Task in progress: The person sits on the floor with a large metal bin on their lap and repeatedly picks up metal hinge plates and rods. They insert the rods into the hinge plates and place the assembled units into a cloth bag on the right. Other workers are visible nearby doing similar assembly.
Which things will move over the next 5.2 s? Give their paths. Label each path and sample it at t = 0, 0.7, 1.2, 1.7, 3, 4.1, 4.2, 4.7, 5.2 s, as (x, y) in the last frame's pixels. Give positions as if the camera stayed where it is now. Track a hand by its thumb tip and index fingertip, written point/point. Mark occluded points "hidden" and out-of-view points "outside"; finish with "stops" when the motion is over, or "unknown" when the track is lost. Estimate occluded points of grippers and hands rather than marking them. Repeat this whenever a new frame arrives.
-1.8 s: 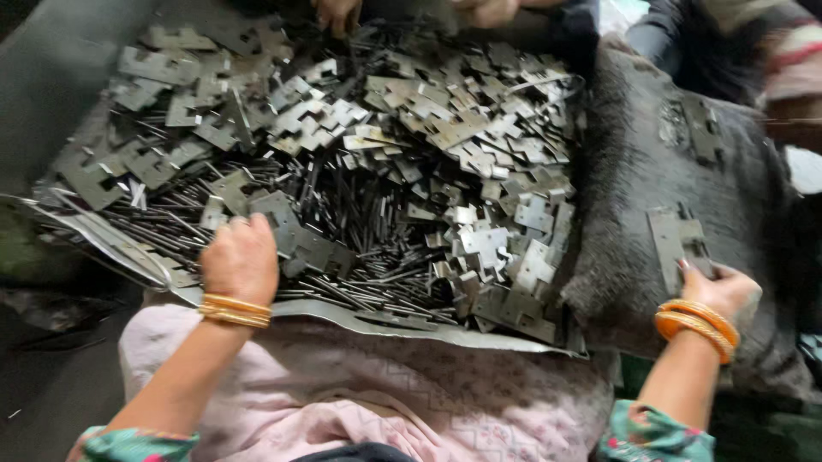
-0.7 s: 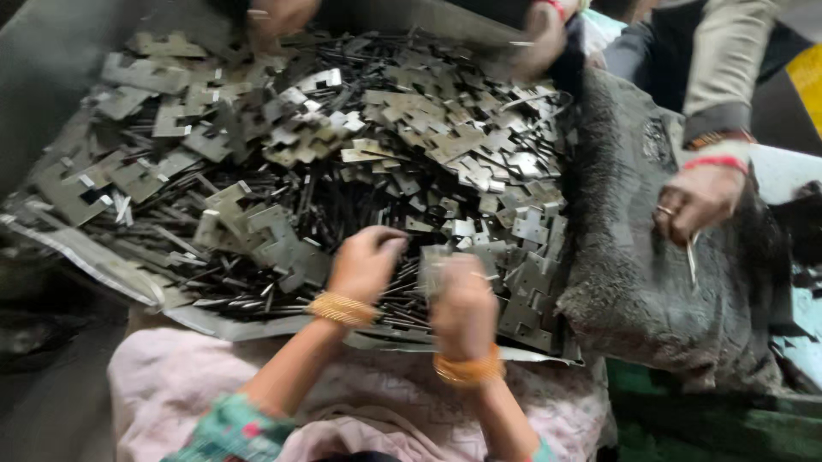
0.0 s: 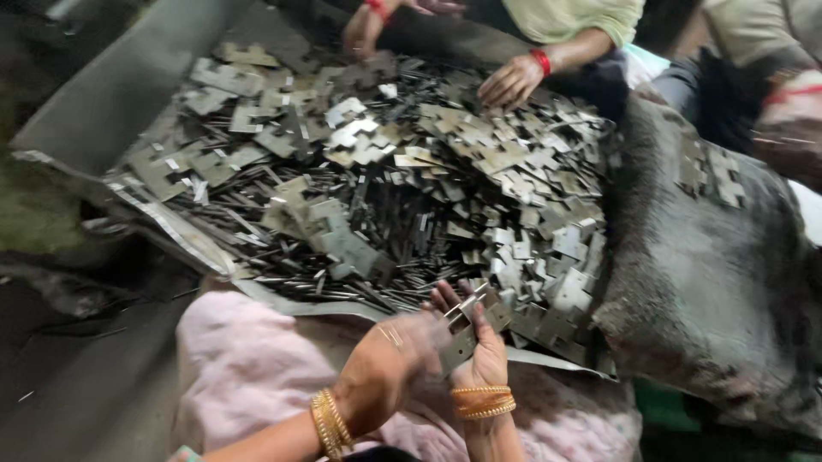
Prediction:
metal hinge plate: (473, 321) (687, 248) (692, 288) (692, 288) hidden hidden hidden hidden hidden
metal hinge plate: hidden hidden (436, 307) (359, 280) (457, 303) (543, 278) (666, 269) (704, 294) (704, 294)
metal hinge plate: hidden hidden hidden hidden hidden (290, 199) (296, 198) (438, 298) (437, 279)
left hand: (429, 361)/(441, 335) (368, 253)/(365, 250) (403, 310)/(424, 304) (315, 240)/(317, 235) (382, 240)/(379, 226) (325, 220)/(318, 227) (314, 224)/(298, 216) (406, 320)/(408, 317) (335, 260)/(338, 244)
right hand: (494, 301)/(464, 285) (671, 273)/(688, 283) (460, 288)/(426, 286) (382, 293)/(380, 292) (465, 282)/(453, 274) (570, 313)/(566, 298) (684, 307)/(685, 296) (456, 286)/(436, 286) (421, 289)/(427, 288)

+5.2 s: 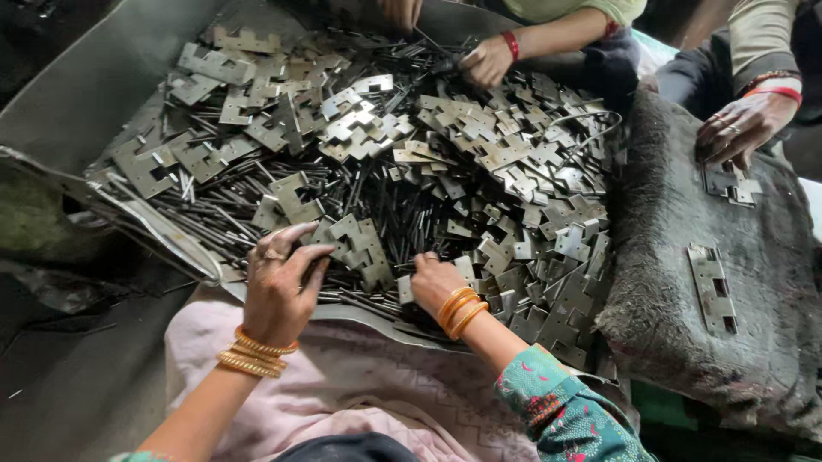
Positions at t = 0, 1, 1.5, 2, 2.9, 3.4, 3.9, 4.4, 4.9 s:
metal hinge plate: (437, 278) (427, 319) (419, 323) (444, 315) (557, 301) (744, 345) (710, 312) stops
metal hinge plate: hidden hidden hidden hidden hidden (363, 255) (438, 322) (411, 271) (449, 281)
left hand: (330, 261)/(332, 244) (406, 315)/(395, 299) (403, 330)/(403, 313) (414, 333)/(413, 329) (317, 244)/(332, 221) (329, 250)/(330, 216) (409, 371)/(416, 368) (349, 265)/(350, 256) (390, 258)/(377, 250)
right hand: (420, 286)/(426, 284) (452, 289)/(423, 273) (457, 291)/(436, 273) (449, 291)/(430, 280) (539, 336)/(542, 321) (718, 345)/(735, 340) (446, 311)/(423, 312) (426, 280)/(427, 280) (434, 292)/(437, 293)

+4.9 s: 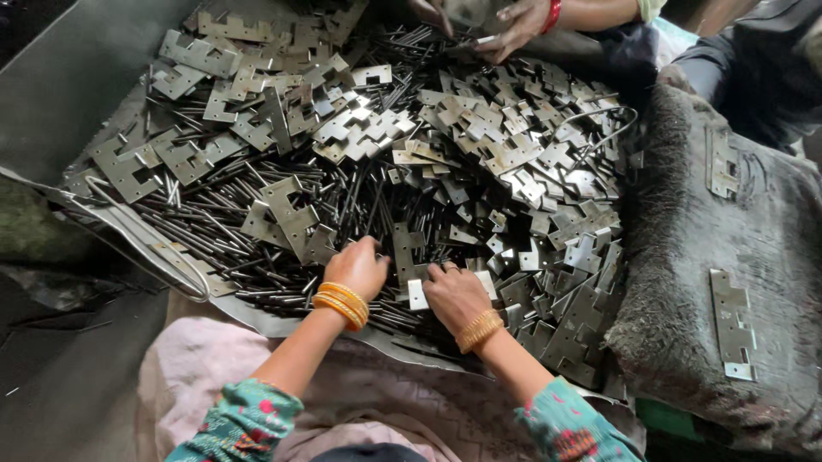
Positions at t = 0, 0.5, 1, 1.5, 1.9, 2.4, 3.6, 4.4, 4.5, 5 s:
metal hinge plate: (450, 290) (482, 326) (430, 312) (395, 371) (698, 289) (757, 331) stops
metal hinge plate: hidden (325, 280) (325, 280) (325, 280) (339, 269) (428, 317) hidden (441, 307) (436, 313) (419, 321)
left hand: (387, 257)/(373, 248) (395, 244)/(386, 236) (416, 306)/(415, 298) (390, 347)/(393, 331) (344, 245)/(332, 233) (411, 281)/(410, 281) (468, 246)/(453, 244) (348, 265)/(344, 256) (338, 263)/(337, 253) (401, 306)/(395, 294)
right hand: (432, 293)/(435, 294) (485, 286)/(475, 283) (478, 286)/(434, 271) (426, 330)/(430, 292) (698, 291)/(724, 282) (436, 272)/(422, 270) (391, 315)/(391, 310) (438, 273)/(438, 262) (437, 276)/(428, 266) (463, 277)/(421, 268)

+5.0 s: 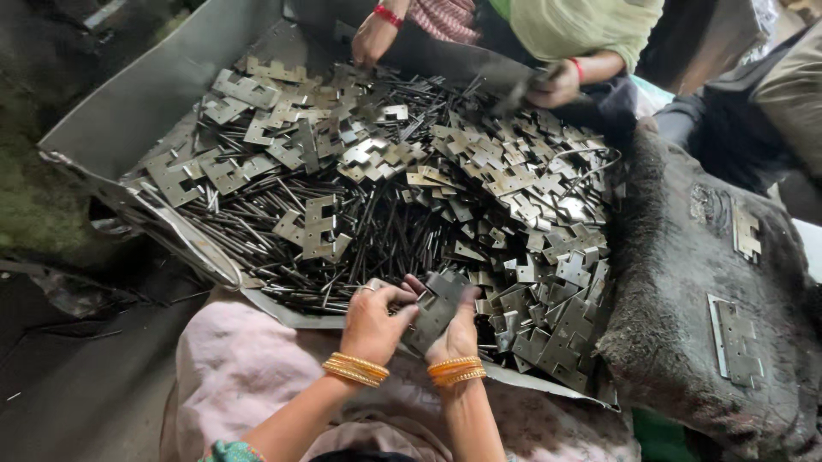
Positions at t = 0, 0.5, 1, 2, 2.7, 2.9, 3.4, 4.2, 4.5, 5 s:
metal hinge plate: (434, 312) (411, 328) (732, 319) (743, 314) hidden hidden hidden hidden hidden hidden
metal hinge plate: (320, 227) (320, 227) (316, 211) (448, 282) (462, 328) (466, 325) (461, 330) (391, 322) (518, 289) (701, 328)
metal hinge plate: (301, 234) (301, 234) (301, 234) (301, 234) (301, 234) (301, 234) (301, 234) (301, 234) (296, 225) (411, 258)
left hand: (414, 310)/(409, 298) (402, 334)/(405, 326) (317, 221)/(308, 224) (415, 243)/(416, 250) (375, 257)/(368, 250) (409, 257)/(397, 259) (388, 274)/(381, 274) (381, 330)/(382, 321) (344, 263)/(321, 251) (363, 258)/(367, 257)
right hand: (472, 287)/(433, 278) (422, 328)/(423, 298) (737, 332)/(780, 351) (460, 290)/(457, 279) (464, 309)/(462, 293) (464, 308)/(460, 295) (466, 310)/(461, 299) (410, 307)/(432, 271) (536, 315)/(542, 300) (504, 312)/(496, 302)

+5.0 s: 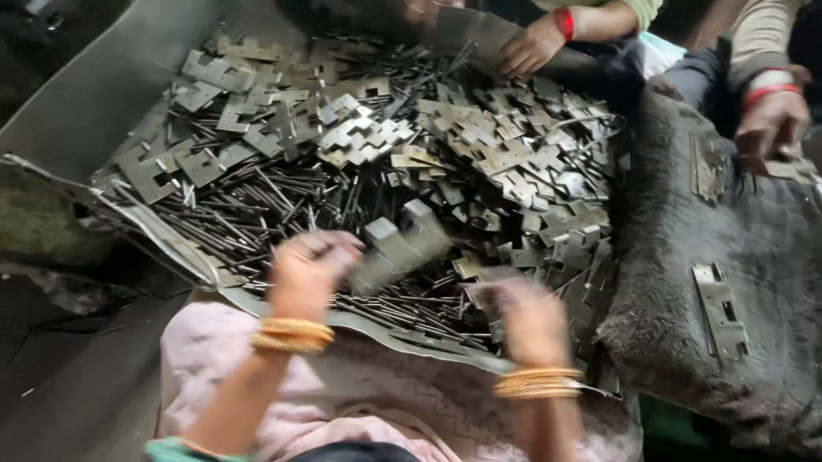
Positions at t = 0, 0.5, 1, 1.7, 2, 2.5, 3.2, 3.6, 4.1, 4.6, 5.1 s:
metal hinge plate: (398, 250) (397, 274) (545, 298) (491, 322) (410, 237) (419, 249) (387, 294) (460, 291) (585, 298) (727, 305) (727, 305)
metal hinge plate: hidden hidden hidden (419, 236) (235, 245) (318, 253) (388, 295) (464, 293) (585, 299) (724, 306) (724, 306)
metal hinge plate: hidden hidden hidden hidden hidden hidden hidden hidden (189, 137) (338, 276) (395, 208)
left hand: (349, 249)/(354, 248) (288, 267)/(292, 258) (492, 230)/(483, 225) (397, 235)/(388, 227) (206, 256)/(197, 241) (291, 264)/(290, 243) (387, 305)/(384, 299) (268, 177)/(264, 181) (191, 169)/(174, 167) (317, 287)/(323, 274) (334, 224)/(343, 224)
right hand: (503, 299)/(494, 288) (399, 270)/(402, 270) (578, 297)/(547, 283) (475, 292)/(466, 276) (407, 239)/(409, 243) (408, 262)/(410, 268) (416, 258)/(430, 237) (472, 312)/(480, 298) (693, 281)/(756, 286) (366, 275)/(356, 261) (399, 231)/(404, 233)

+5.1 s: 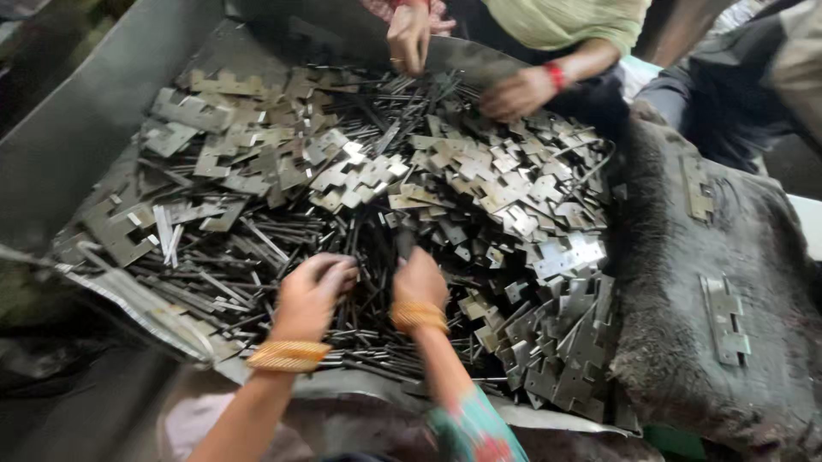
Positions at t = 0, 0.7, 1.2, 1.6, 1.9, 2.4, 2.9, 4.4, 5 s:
metal hinge plate: (405, 244) (483, 332) (371, 340) (338, 334) (557, 291) (713, 318) (713, 318) hidden hidden
metal hinge plate: hidden hidden hidden hidden (233, 204) (367, 245) (400, 245) (426, 321) (398, 331)
left hand: (344, 264)/(353, 263) (452, 290)/(466, 268) (379, 348)/(378, 333) (275, 260)/(275, 258) (236, 225)/(232, 233) (336, 289)/(344, 276) (340, 354)/(337, 328) (413, 386)/(418, 365) (375, 298)/(383, 294)
right hand: (405, 261)/(409, 262) (487, 302)/(460, 291) (394, 302)/(385, 288) (383, 338)/(381, 322) (564, 331)/(570, 322) (657, 275)/(660, 269) (411, 255)/(412, 261) (445, 305)/(405, 294) (429, 344)/(428, 324)

